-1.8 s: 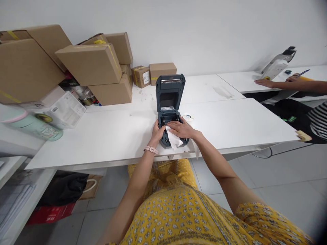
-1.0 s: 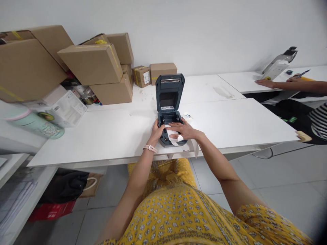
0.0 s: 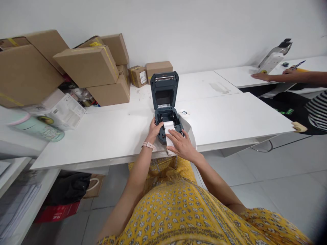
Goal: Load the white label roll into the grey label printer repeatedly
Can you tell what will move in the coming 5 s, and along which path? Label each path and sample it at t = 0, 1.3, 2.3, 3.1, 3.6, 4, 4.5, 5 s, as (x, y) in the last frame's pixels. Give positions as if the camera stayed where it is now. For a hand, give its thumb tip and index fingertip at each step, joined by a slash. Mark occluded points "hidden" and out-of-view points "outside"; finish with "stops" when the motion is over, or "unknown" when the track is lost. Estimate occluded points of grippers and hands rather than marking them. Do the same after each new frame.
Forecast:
grey label printer: (166, 111) (167, 110) (169, 120) (169, 120) (170, 122) stops
small white label roll: (169, 126) (174, 144) stops
right hand: (166, 146)/(165, 135) (194, 61)/(171, 70) (163, 118)/(159, 114) (162, 116)/(163, 109) (165, 118)/(161, 111) (169, 126)/(160, 113) (167, 127)/(155, 107) (168, 126)/(158, 106)

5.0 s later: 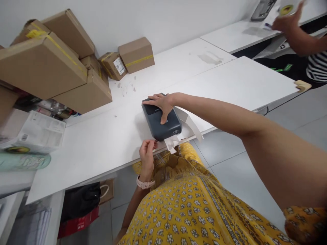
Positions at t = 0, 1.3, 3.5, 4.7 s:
grey label printer: (161, 118) (155, 104) stops
small white label roll: (172, 143) (172, 143) hidden (190, 115)
left hand: (154, 140)/(156, 141) (151, 115)/(144, 110) (151, 121)/(146, 108) (152, 121)/(146, 108)
right hand: (161, 122)/(144, 101) (156, 95)/(155, 87) unknown

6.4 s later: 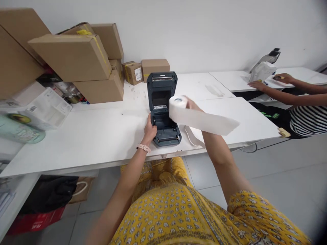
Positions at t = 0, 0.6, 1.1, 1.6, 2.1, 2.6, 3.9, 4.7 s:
grey label printer: (163, 112) (162, 109) (163, 110) (164, 113) (165, 118) (166, 124) stops
large white label roll: (178, 109) (164, 123) (163, 123) (163, 123) (164, 124) (170, 149) (170, 149) (172, 154)
left hand: (156, 127)/(150, 113) (156, 127)/(151, 114) (156, 127)/(153, 113) (161, 128)/(153, 116) (174, 152)/(174, 136) (165, 166)/(168, 164) (165, 155)/(156, 144) (172, 155)/(171, 156)
right hand: (173, 117)/(170, 105) (160, 128)/(156, 119) (177, 62)/(170, 61) (179, 88)/(166, 86) (179, 110)/(168, 101) (176, 140)/(169, 131) (174, 134)/(169, 129) (176, 132)/(168, 130)

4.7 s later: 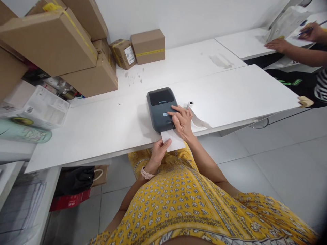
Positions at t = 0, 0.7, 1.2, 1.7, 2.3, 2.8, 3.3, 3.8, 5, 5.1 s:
grey label printer: (163, 110) (163, 110) (163, 110) (165, 110) (163, 101) (159, 94) stops
large white label roll: (172, 140) (171, 139) (171, 139) (171, 139) (171, 139) (171, 139) (162, 107) (163, 109) (178, 98) (178, 98)
left hand: (172, 140)/(172, 141) (158, 136)/(159, 138) (159, 128)/(151, 119) unknown
right hand: (174, 116)/(167, 114) (168, 119)/(165, 115) (169, 121)/(167, 115) (185, 122)/(181, 112) (182, 88)/(179, 71) (160, 54)/(167, 39) (162, 106)/(155, 99) (163, 114)/(151, 101) (194, 99)/(190, 92) (193, 108)/(188, 102)

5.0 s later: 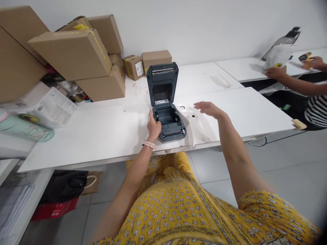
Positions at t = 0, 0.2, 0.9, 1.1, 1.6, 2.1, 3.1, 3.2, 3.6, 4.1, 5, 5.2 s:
small white label roll: (194, 119) (194, 119) (168, 120) (168, 125) (169, 125) (171, 122) (169, 126) (169, 126) (168, 126) (166, 124) (168, 123) (169, 123)
right hand: (197, 112)/(193, 106) (195, 121)/(190, 114) (168, 119)/(165, 113) (164, 122)/(161, 119) (165, 121)/(162, 121) (167, 121)/(165, 123) (163, 126)/(162, 118) (162, 127)/(162, 118) (162, 129)/(161, 118) (163, 132)/(163, 121) (165, 147)/(164, 133) (165, 167)/(160, 157)

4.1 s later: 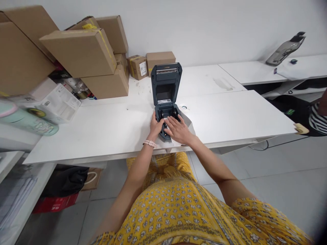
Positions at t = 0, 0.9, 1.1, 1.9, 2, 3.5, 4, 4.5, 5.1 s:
grey label printer: (167, 104) (166, 104) (167, 105) (170, 109) (173, 115) (172, 119) (172, 118) (172, 119) (175, 116)
small white label roll: (168, 122) (170, 122) (171, 122) (171, 122) (171, 122) (178, 144) stops
right hand: (165, 130)/(165, 120) (166, 145)/(166, 132) (166, 164)/(161, 155) (200, 67)/(183, 67) (196, 79)/(176, 83) (180, 114)/(172, 108) (171, 121)/(170, 110) (172, 120)/(171, 109) (190, 105)/(187, 91)

